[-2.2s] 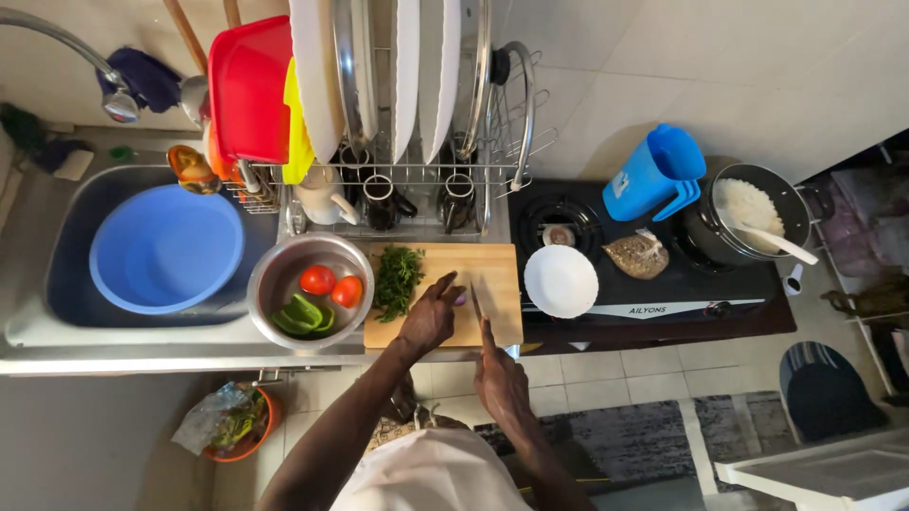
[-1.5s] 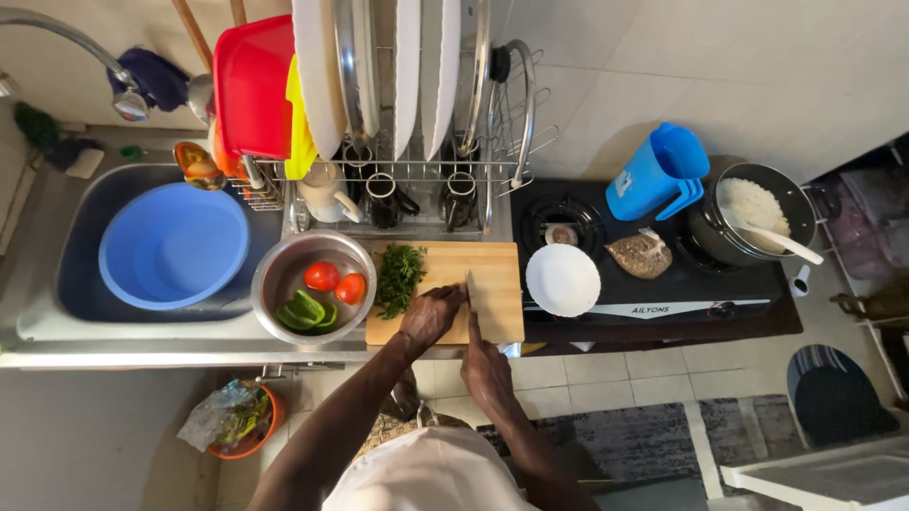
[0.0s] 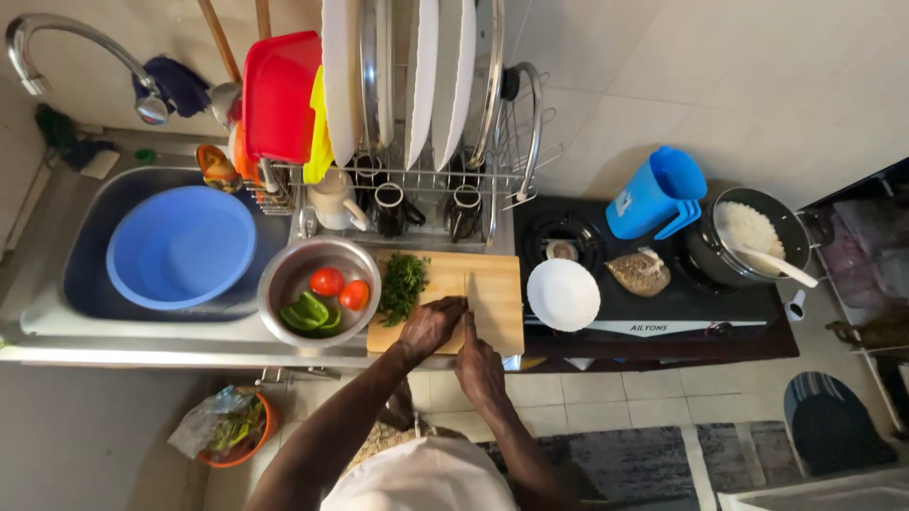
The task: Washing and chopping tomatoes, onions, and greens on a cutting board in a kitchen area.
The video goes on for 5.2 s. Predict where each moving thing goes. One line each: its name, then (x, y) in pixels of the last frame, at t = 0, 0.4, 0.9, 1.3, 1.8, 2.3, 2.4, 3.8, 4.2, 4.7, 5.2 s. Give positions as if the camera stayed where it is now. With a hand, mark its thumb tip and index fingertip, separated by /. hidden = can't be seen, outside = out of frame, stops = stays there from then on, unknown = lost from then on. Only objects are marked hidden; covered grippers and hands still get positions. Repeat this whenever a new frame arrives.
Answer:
red-handled kitchen knife: (469, 312) (468, 317) (468, 325) (468, 324) (469, 311) (468, 330) (466, 321) (470, 334) (467, 317) (470, 333) (467, 337)
right hand: (466, 355)/(469, 311) (468, 367)/(473, 320) (467, 367)/(473, 323) (466, 370)/(469, 321) (465, 352)/(469, 311) (468, 374)/(471, 330) (466, 369)/(469, 322) (473, 379)/(472, 338) (468, 359)/(466, 317) (472, 376)/(471, 335) (470, 376)/(468, 333)

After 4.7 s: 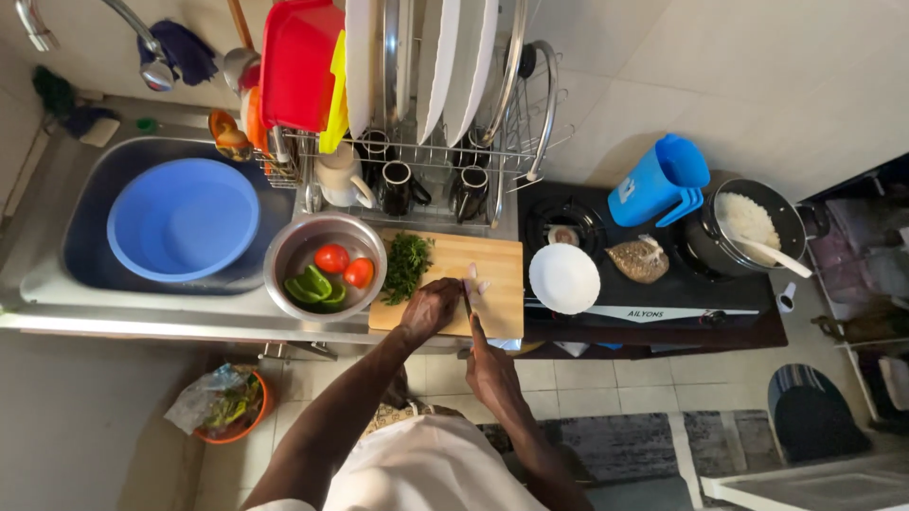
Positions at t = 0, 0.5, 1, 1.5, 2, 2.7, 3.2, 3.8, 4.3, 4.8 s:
red-handled kitchen knife: (473, 315) (470, 319) (468, 296) (474, 326) (465, 304) (500, 333) (483, 318) (470, 309) stops
right hand: (474, 357)/(473, 317) (472, 357)/(471, 315) (468, 337)/(466, 295) (471, 362)/(474, 319) (464, 346)/(468, 302) (496, 353)/(504, 316) (483, 362)/(487, 319) (472, 352)/(470, 309) stops

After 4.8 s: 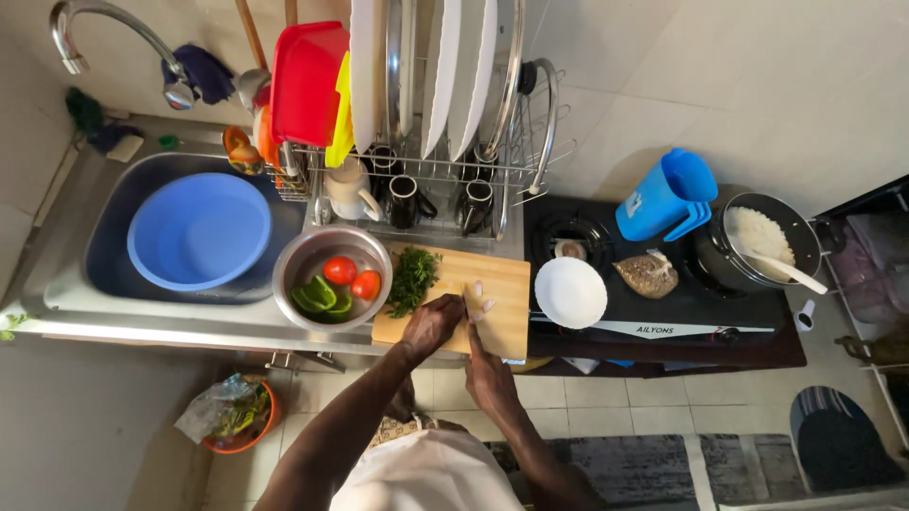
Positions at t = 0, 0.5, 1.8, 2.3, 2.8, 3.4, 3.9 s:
red-handled kitchen knife: (472, 321) (470, 318) (471, 327) (465, 308) (483, 348) (510, 343) (514, 339)
left hand: (462, 312)/(467, 308) (453, 313)/(466, 305) (460, 310)/(465, 306) (459, 310)/(463, 306) (458, 307)/(464, 299) (475, 319)/(471, 311) (493, 313)/(484, 286)
right hand: (473, 364)/(471, 322) (474, 359)/(471, 318) (477, 366)/(471, 325) (467, 347)/(462, 306) (487, 368)/(482, 331) (510, 365)/(514, 331) (512, 362)/(519, 328)

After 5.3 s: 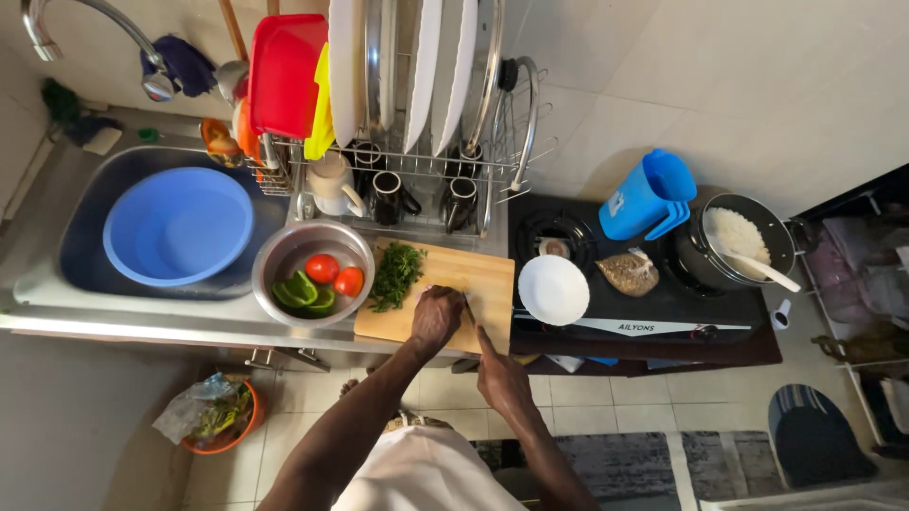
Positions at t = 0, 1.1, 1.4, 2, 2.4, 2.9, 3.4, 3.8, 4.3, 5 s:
red-handled kitchen knife: (479, 328) (475, 319) (478, 323) (466, 310) (484, 330) (481, 332) (488, 331) (506, 332) stops
left hand: (466, 304)/(463, 307) (465, 302)/(463, 304) (463, 303)/(464, 297) (458, 306)/(455, 308) (446, 295)/(454, 292) (444, 314)/(476, 295) (441, 329)/(488, 304) (457, 306)/(455, 302) (412, 275)/(411, 260) (331, 286)/(328, 278)
right hand: (485, 360)/(478, 323) (484, 353)/(474, 314) (489, 358)/(481, 317) (471, 348)/(463, 309) (489, 353)/(485, 316) (483, 350)/(485, 316) (494, 365)/(488, 328) (515, 371)/(508, 336) (515, 368)/(511, 336) (509, 364)/(506, 331)

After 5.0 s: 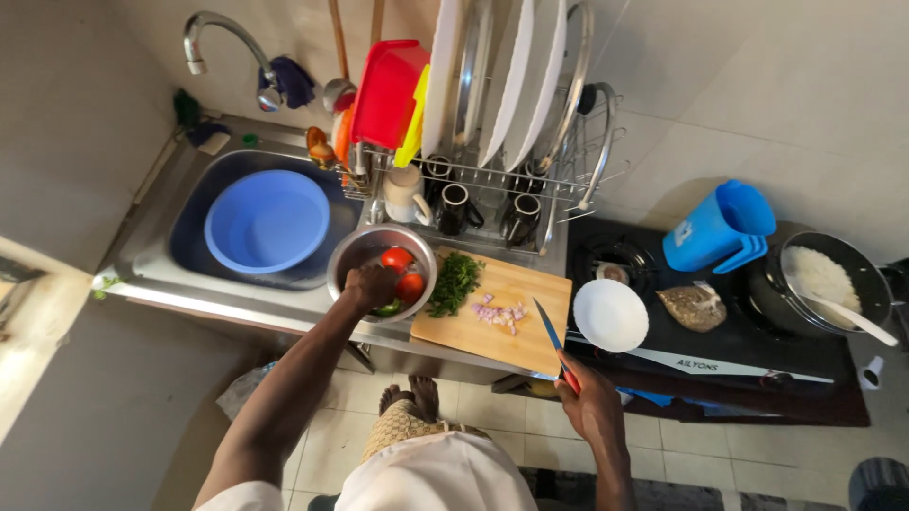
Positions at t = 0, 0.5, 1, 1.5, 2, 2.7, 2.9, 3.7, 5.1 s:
red-handled kitchen knife: (558, 349) (496, 350) (519, 341) (508, 327) (511, 349) (538, 340) (537, 343) (516, 344) (512, 322)
red onion piece: (498, 312) (500, 312) (514, 303) (524, 306) stops
red onion piece: hidden hidden hidden hidden hidden (473, 286) (505, 302) (502, 314) (503, 312)
left hand: (392, 290)/(389, 282) (393, 275)/(393, 261) (387, 282)/(388, 262) (400, 278)/(398, 259) (391, 276)/(399, 254) (479, 298)/(473, 283) (524, 317)/(511, 304) (494, 317)/(505, 318) (504, 313)/(500, 316)
right hand: (560, 384)/(559, 351) (503, 374)/(505, 368) (519, 363)/(523, 357) (507, 351)/(511, 345) (521, 376)/(523, 372) (535, 365)/(543, 356) (534, 368)/(543, 349) (512, 376)/(516, 341) (509, 353)/(510, 324)

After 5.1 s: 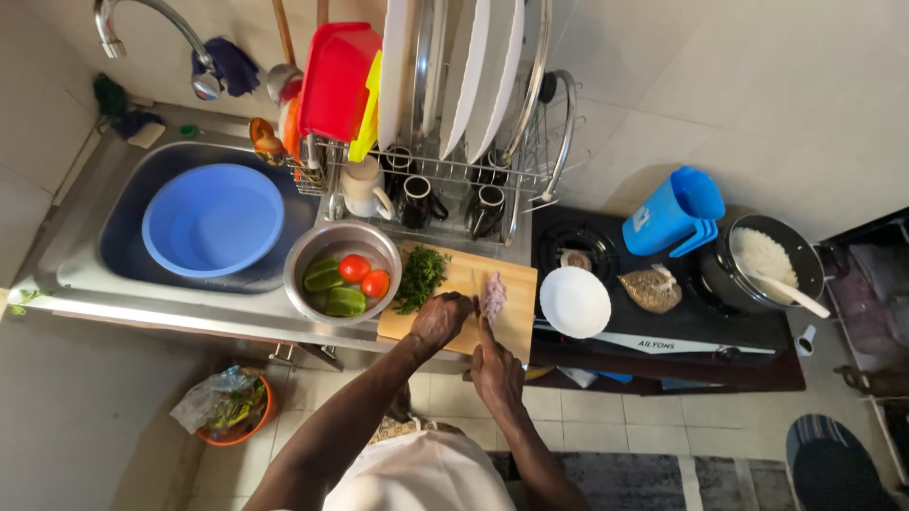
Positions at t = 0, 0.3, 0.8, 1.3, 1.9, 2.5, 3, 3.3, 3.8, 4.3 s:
red-handled kitchen knife: (481, 314) (475, 302) (476, 323) (486, 344) (478, 316) (468, 306) (489, 323) (497, 329) (485, 332) (473, 303)
right hand: (480, 345)/(479, 316) (470, 332)/(470, 302) (476, 358)/(474, 325) (485, 373)/(486, 342) (476, 349)/(476, 317) (463, 340)/(465, 310) (487, 347)/(494, 317) (489, 348)/(501, 315) (481, 352)/(486, 320) (473, 339)/(473, 306)

